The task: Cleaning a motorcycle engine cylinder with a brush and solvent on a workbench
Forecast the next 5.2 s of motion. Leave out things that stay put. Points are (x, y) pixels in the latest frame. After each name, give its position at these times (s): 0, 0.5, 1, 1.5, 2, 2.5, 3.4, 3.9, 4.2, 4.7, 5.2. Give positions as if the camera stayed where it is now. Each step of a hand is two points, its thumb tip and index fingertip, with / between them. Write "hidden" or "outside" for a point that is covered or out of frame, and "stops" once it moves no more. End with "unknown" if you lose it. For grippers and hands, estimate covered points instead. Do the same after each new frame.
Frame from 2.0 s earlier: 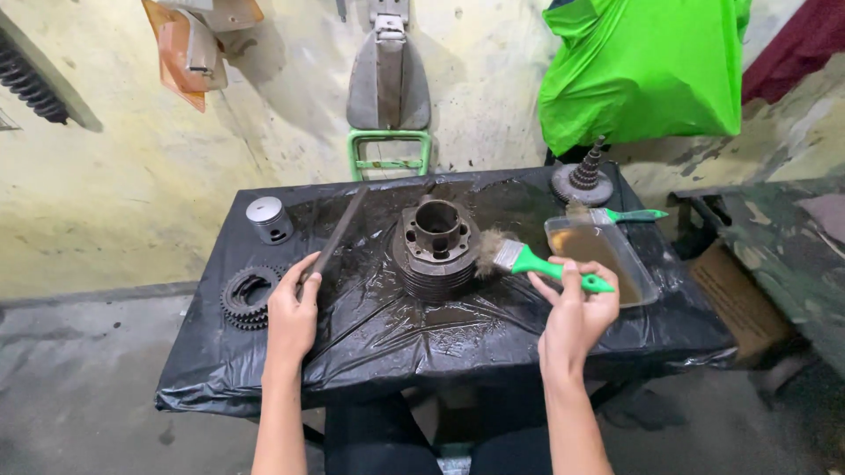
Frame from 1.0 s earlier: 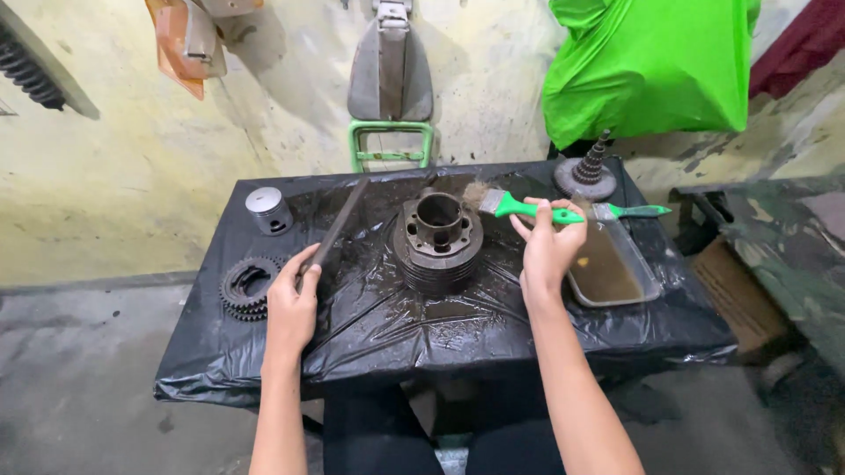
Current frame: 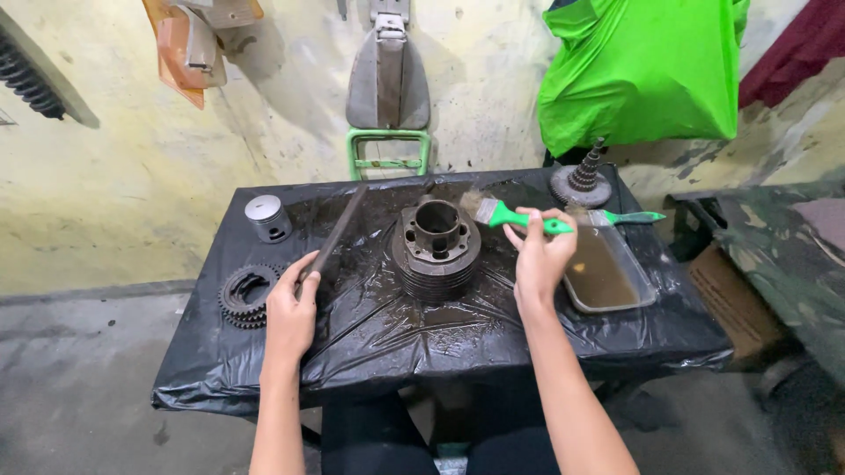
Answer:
green-handled paintbrush: (515, 218) (537, 273) (519, 222) (535, 246) (522, 227) (488, 306) (538, 289) (509, 244) (523, 314) (440, 324) (390, 279)
right hand: (535, 214)/(545, 214) (563, 275)/(574, 280) (540, 217)/(549, 217) (557, 241)/(568, 243) (543, 223)/(552, 221) (507, 306)/(512, 311) (559, 300)/(567, 311) (520, 246)/(523, 256) (540, 326)/(545, 345) (454, 342)/(445, 350) (385, 312)/(369, 317)

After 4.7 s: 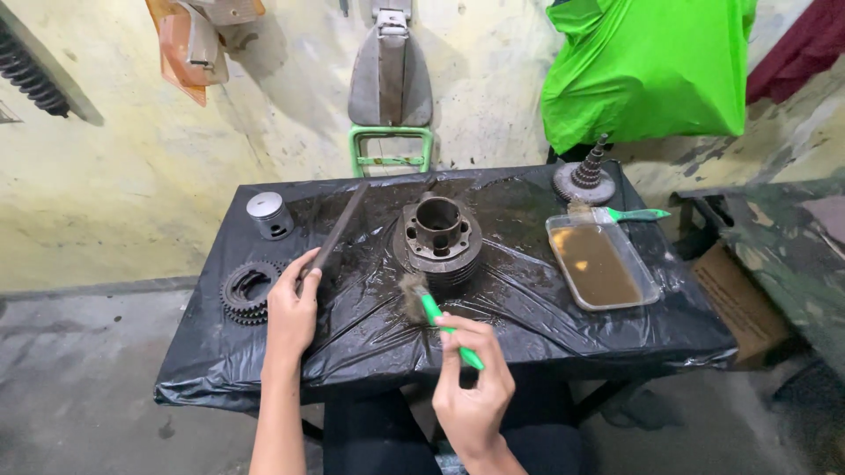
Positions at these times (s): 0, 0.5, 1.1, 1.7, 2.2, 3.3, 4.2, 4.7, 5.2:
green-handled paintbrush: (438, 319) (389, 274) (374, 251) (412, 288) (498, 319) (492, 280) (525, 190) (547, 222) (524, 211)
right hand: (453, 338)/(444, 345) (384, 307)/(368, 312) (357, 277)/(348, 277) (429, 305)/(422, 314) (518, 329)/(516, 341) (518, 271)/(528, 274) (547, 172)/(558, 172) (577, 206)/(589, 211) (545, 197)/(557, 201)

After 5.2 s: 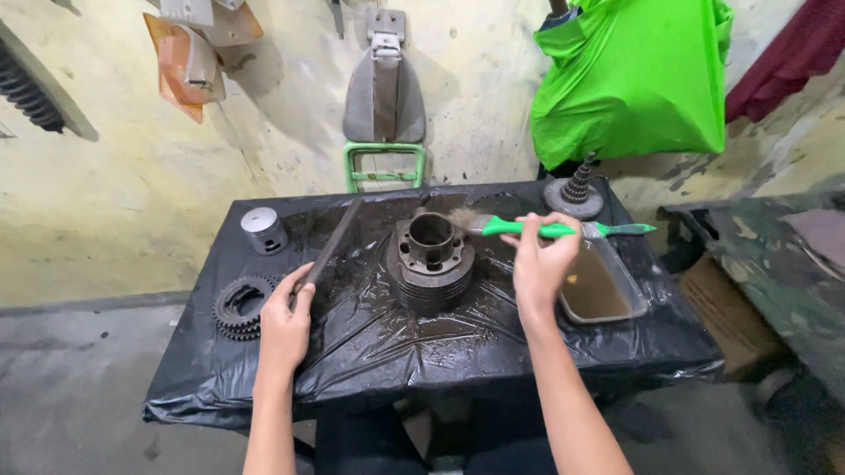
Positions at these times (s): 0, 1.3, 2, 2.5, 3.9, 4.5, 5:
green-handled paintbrush: (514, 227) (497, 295) (534, 261) (528, 263) (459, 172) (460, 293) (458, 317)
right hand: (534, 214)/(546, 218) (516, 300)/(528, 307) (562, 253)/(574, 261) (562, 254)/(573, 258) (466, 147)/(472, 139) (464, 296)/(462, 289) (473, 324)/(475, 316)

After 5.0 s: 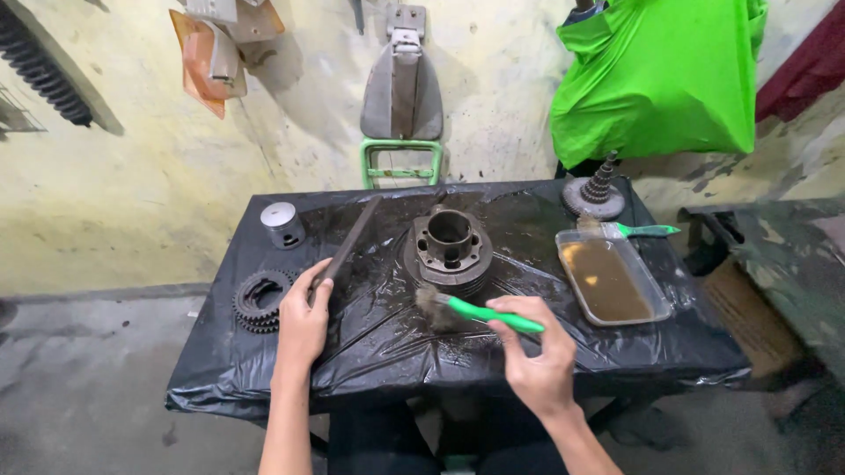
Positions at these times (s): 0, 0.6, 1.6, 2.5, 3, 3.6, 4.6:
green-handled paintbrush: (478, 313) (477, 309) (518, 249) (528, 289) (527, 297) (521, 258) (535, 287)
right hand: (494, 320)/(496, 312) (496, 313)/(494, 310) (529, 257)/(533, 251) (542, 317)/(535, 290) (544, 329)/(531, 301) (537, 284)/(523, 260) (550, 308)/(535, 284)

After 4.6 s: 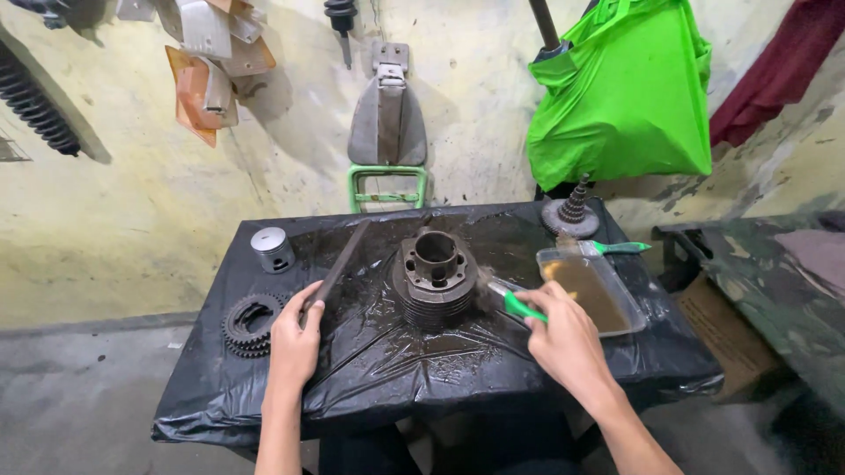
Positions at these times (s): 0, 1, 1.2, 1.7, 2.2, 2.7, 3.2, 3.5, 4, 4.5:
green-handled paintbrush: (516, 303) (412, 299) (408, 263) (393, 218) (373, 268) (374, 273) (402, 194) (424, 188) (438, 189) (466, 191)
right hand: (531, 323)/(517, 300) (410, 309)/(418, 287) (400, 258)/(417, 242) (382, 219)/(395, 192) (361, 266)/(372, 249) (355, 259)/(363, 243) (391, 186)/(402, 176) (423, 170)/(434, 176) (441, 166)/(448, 178) (472, 169)/(474, 181)

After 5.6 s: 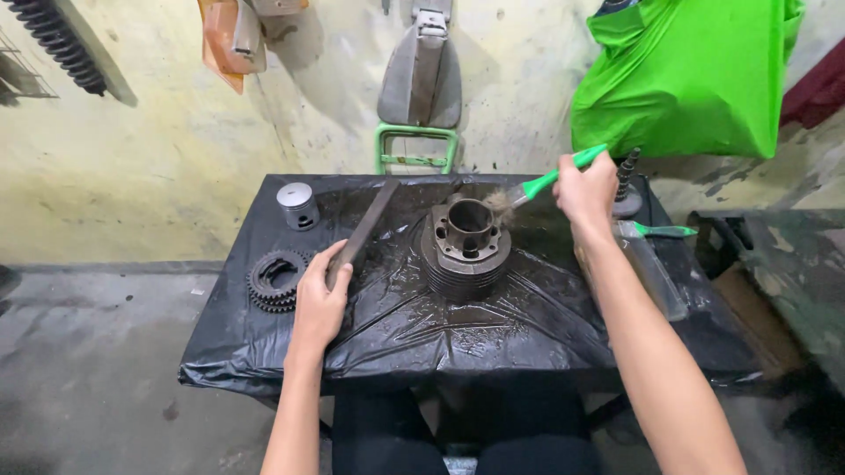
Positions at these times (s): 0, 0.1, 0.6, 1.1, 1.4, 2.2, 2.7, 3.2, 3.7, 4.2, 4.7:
green-handled paintbrush: (547, 179) (557, 178) (571, 198) (577, 240) (568, 257) (562, 282) (535, 304) (529, 302) (566, 293) (408, 249) (403, 258)
right hand: (568, 159)/(569, 165) (582, 157)/(583, 162) (600, 180)/(604, 184) (608, 224)/(608, 230) (598, 245)/(599, 251) (590, 272)/(596, 287) (559, 301)/(561, 312) (553, 293)/(555, 307) (592, 287)/(590, 299) (391, 265)/(394, 260) (397, 277)/(384, 269)

